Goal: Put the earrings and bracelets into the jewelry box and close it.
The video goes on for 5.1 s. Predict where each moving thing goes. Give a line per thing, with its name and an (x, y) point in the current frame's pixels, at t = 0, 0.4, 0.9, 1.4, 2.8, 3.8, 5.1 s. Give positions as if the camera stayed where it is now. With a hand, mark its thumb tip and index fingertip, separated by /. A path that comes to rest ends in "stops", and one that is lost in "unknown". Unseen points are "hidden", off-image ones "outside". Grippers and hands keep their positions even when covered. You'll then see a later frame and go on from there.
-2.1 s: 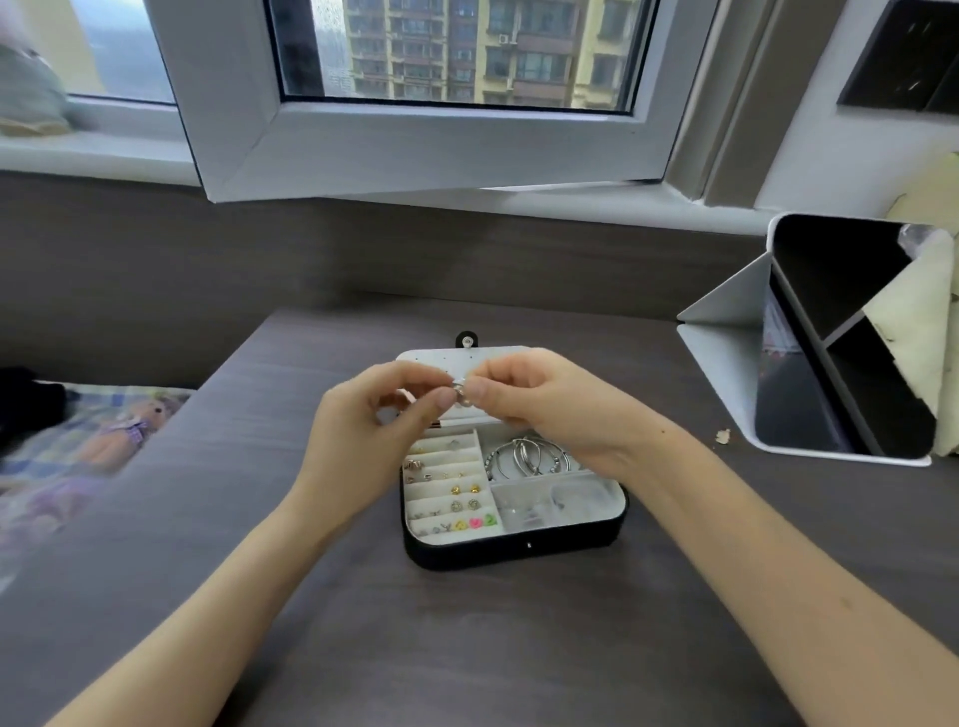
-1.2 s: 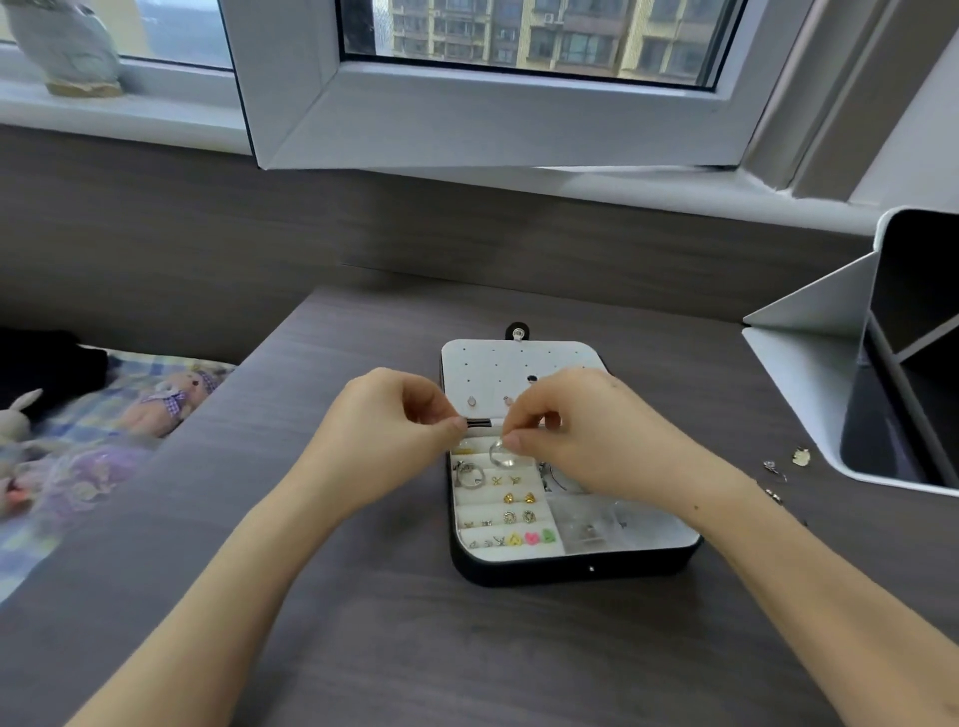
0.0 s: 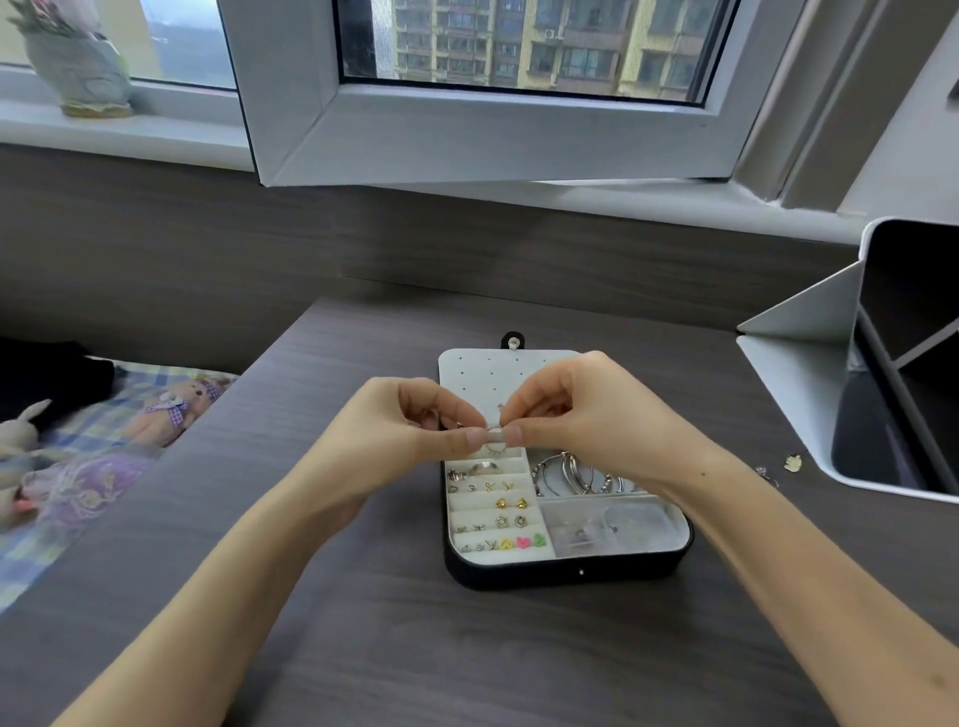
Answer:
silver ring: (494, 438) (504, 461) (512, 469) stops
cream and gold earring: (793, 463) (793, 463) (775, 467) (761, 471) (517, 426) (459, 476) hidden
left hand: (497, 443)/(488, 431) (474, 467)/(473, 455) (491, 449)/(475, 447) (475, 415)/(466, 430) (483, 401)/(498, 407) (403, 368)/(421, 369) (404, 374)/(425, 372)
right hand: (494, 432)/(497, 433) (518, 431)/(504, 446) (621, 418)/(613, 429) (761, 451)/(763, 460) (513, 434)/(514, 412) (451, 479)/(455, 465) (543, 501)/(487, 521)

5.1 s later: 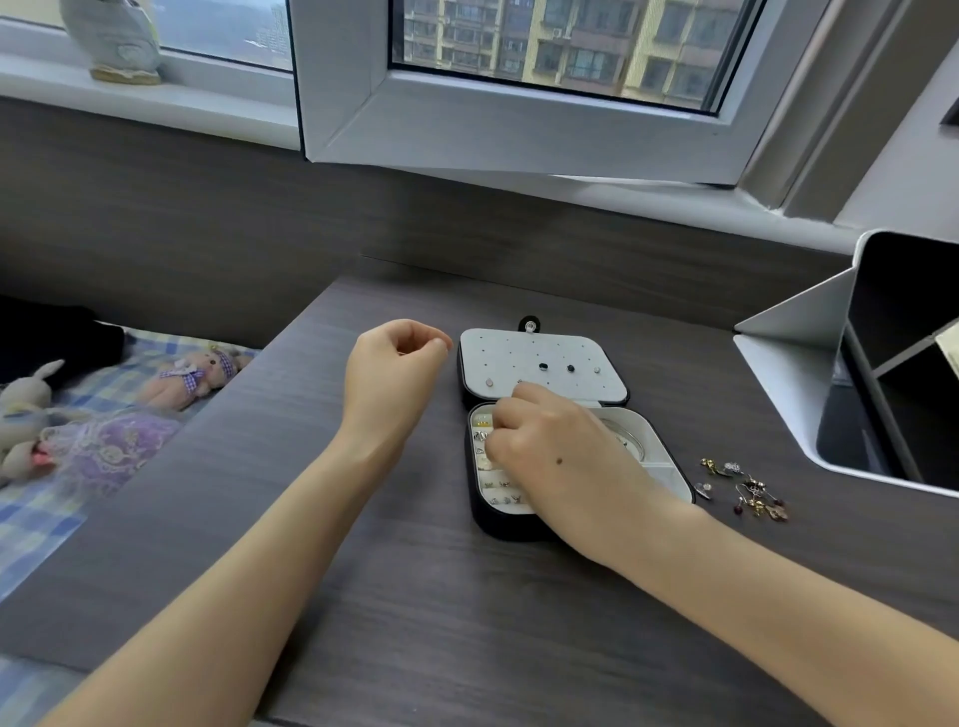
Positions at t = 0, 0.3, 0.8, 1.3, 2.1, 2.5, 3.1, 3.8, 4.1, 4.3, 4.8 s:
silver-white stud earring: (704, 490) (704, 490) (704, 490) (704, 473) (704, 445) (568, 277) (534, 301) (578, 280) (518, 317) (489, 321) (483, 324)
left hand: (436, 345)/(457, 344) (434, 346)/(455, 347) (438, 348)/(458, 348) (441, 351)/(461, 354) (493, 362)/(509, 368) (576, 288)/(592, 320) (524, 303)/(537, 334) (514, 313)/(520, 323) (458, 325)/(465, 326) stops
right hand: (564, 462)/(519, 473) (531, 465)/(506, 466) (572, 458)/(538, 490) (614, 439)/(575, 427) (701, 447)/(689, 439) (568, 278)/(553, 270) (543, 296)/(538, 324) (582, 290)/(583, 308) (525, 312)/(528, 327) (495, 318)/(505, 332) (493, 316)/(509, 342)

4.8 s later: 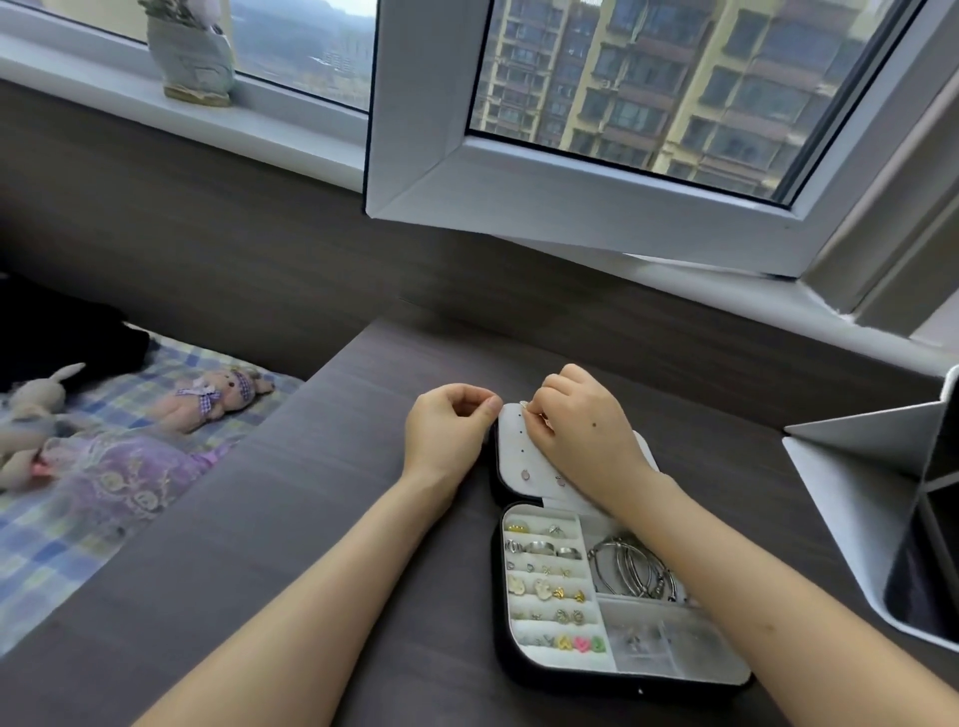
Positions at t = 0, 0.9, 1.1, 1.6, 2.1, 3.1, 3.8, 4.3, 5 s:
silver-white stud earring: (524, 406) (523, 403) (528, 395) (575, 427) (582, 511) (589, 510) (593, 507) (600, 491) (595, 453)
silver-white stud earring: (792, 618) (792, 618) (792, 618) (792, 618) (792, 618) (792, 618) (792, 618) (781, 614) (765, 608)
white perforated earring panel: (563, 462) (563, 462) (563, 462) (619, 463) (634, 511) (634, 509) (641, 505) (642, 495) (629, 466)
left hand: (496, 397)/(502, 403) (492, 389)/(499, 388) (494, 383)/(500, 383) (545, 410)/(560, 421) (595, 486)/(598, 490) (579, 491)/(600, 490) (578, 482)/(583, 482) (591, 456)/(591, 476) (563, 407)/(572, 409)
right hand: (535, 395)/(549, 426) (538, 402)/(544, 425) (535, 390)/(537, 396) (566, 424)/(576, 409) (578, 481)/(596, 490) (585, 487)/(599, 484) (583, 482)/(601, 480) (588, 470)/(604, 469) (765, 597)/(759, 602)

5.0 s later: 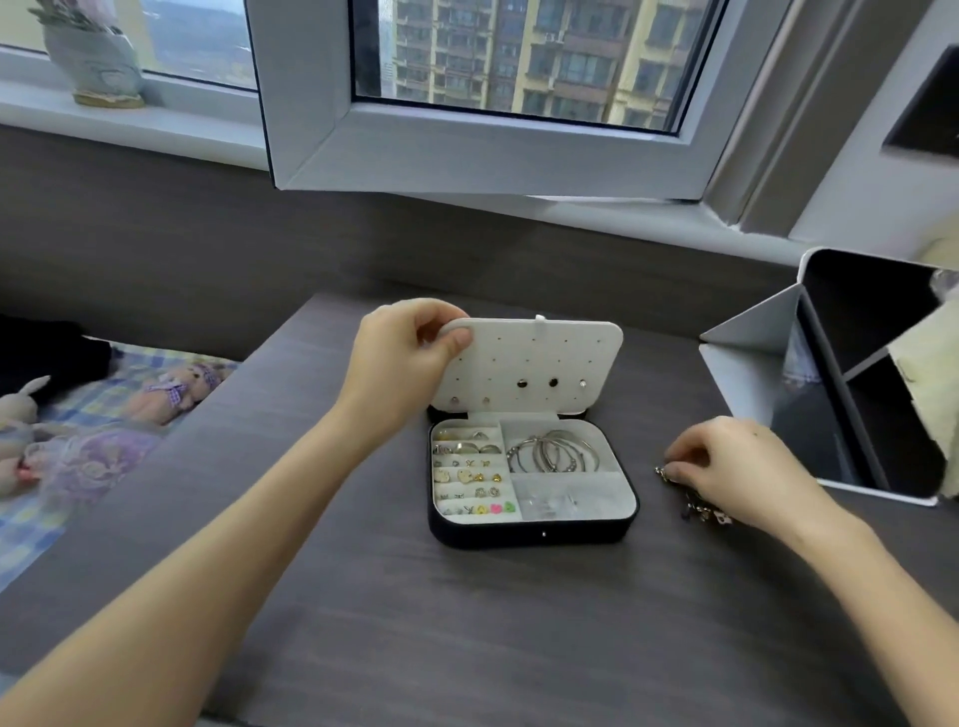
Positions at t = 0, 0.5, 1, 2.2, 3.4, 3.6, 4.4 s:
silver-white stud earring: (463, 342) (456, 321) stops
silver-white stud earring: (662, 472) (636, 378) (474, 318) (483, 354) (498, 339) (494, 336) (507, 370)
white perforated earring panel: (524, 367) (517, 357) (514, 355) (508, 370) (513, 362) (511, 361) (510, 381)
left hand: (465, 327)/(473, 328) (485, 338)/(486, 300) (479, 317)/(475, 335) (487, 357)/(486, 374) (486, 308)/(490, 331) (476, 305)/(483, 330) (474, 327)/(483, 356)
right hand: (664, 465)/(660, 471) (630, 379)/(639, 390) (483, 329)/(457, 311) (484, 364)/(487, 363) (502, 342)/(510, 343) (501, 336)/(507, 340) (508, 360)/(522, 354)

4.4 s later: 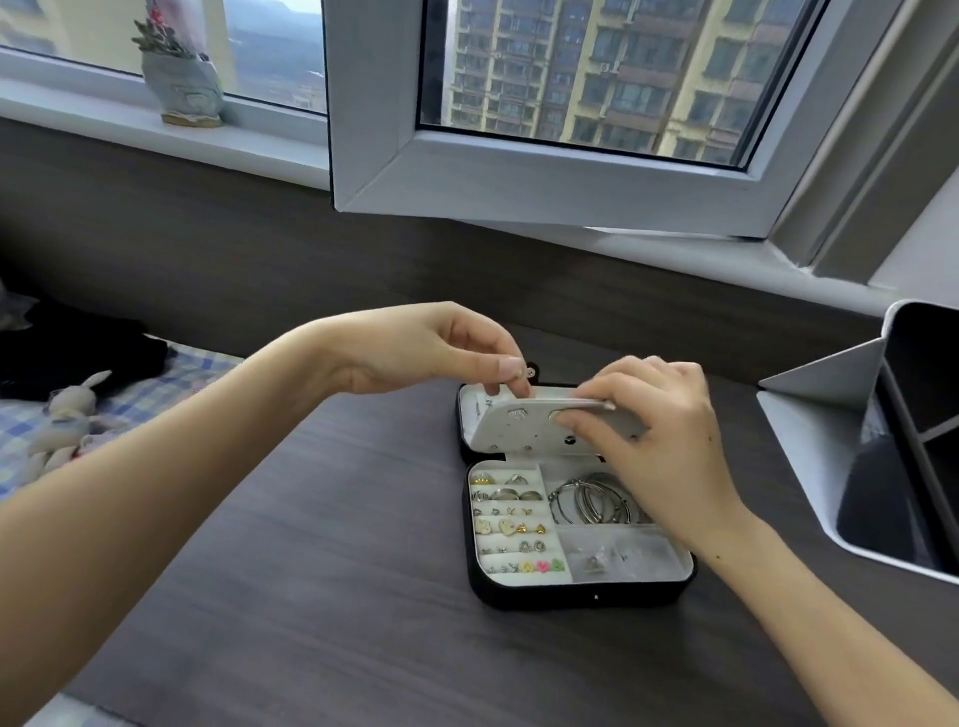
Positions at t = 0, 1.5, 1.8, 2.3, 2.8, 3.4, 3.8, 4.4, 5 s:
silver-white stud earring: (556, 417) (554, 447) (553, 445) (557, 419) (539, 363) stops
gold stud earring: hidden hidden hidden hidden (712, 530) (521, 404) (507, 393) stops
white perforated earring panel: (557, 427) (565, 447) (566, 446) (565, 426) (558, 399) stops
left hand: (524, 368)/(530, 398) (551, 427)/(540, 435) (559, 428)/(559, 429) (565, 428)/(585, 408) (511, 371)/(511, 324) (510, 396)/(519, 388) (504, 380)/(506, 388) (501, 378)/(507, 392) (502, 381)/(502, 400)
right hand: (556, 404)/(570, 397) (562, 422)/(584, 428) (564, 418)/(582, 427) (552, 407)/(577, 401) (708, 510)/(698, 513) (523, 393)/(524, 389) (507, 384)/(505, 376) (511, 392)/(505, 385) (506, 398)/(498, 392)

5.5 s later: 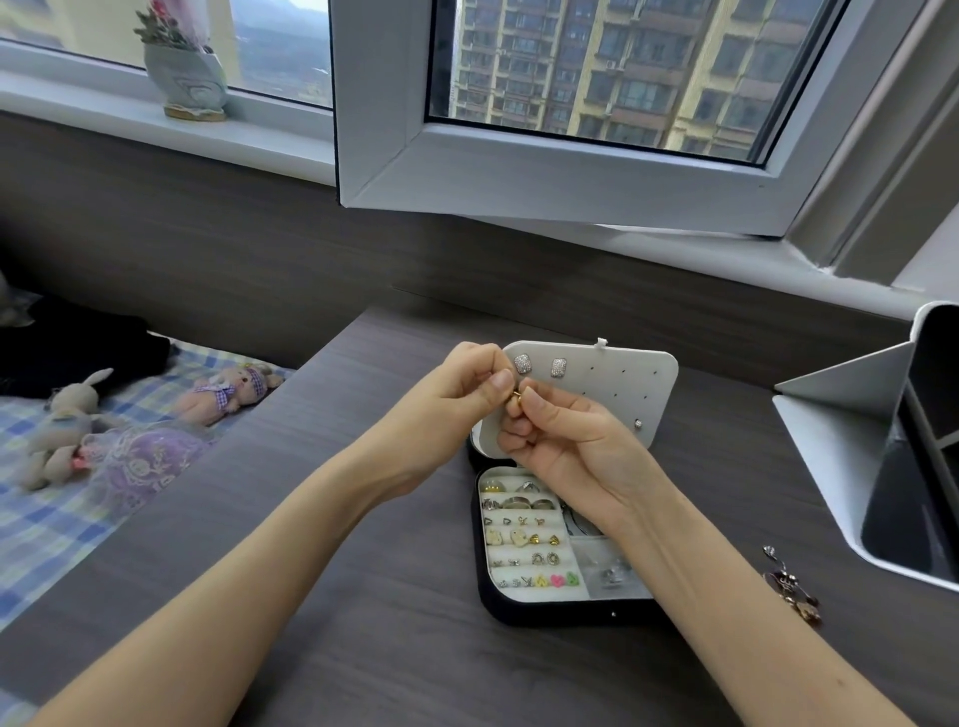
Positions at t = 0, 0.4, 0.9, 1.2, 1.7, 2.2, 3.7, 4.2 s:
white perforated earring panel: (578, 402) (576, 399) (573, 399) (571, 398) (566, 410) (594, 473) (600, 484) (603, 480)
left hand: (517, 374)/(512, 401) (515, 376)/(515, 400) (480, 352)/(476, 372) (463, 343)/(466, 367) (468, 351)/(469, 375) (530, 434)/(517, 460) (535, 457)/(511, 462) (533, 453)/(516, 464)
right hand: (517, 403)/(501, 391) (523, 404)/(511, 393) (512, 397)/(509, 393) (514, 394)/(509, 390) (521, 386)/(580, 329) (531, 443)/(566, 464) stops

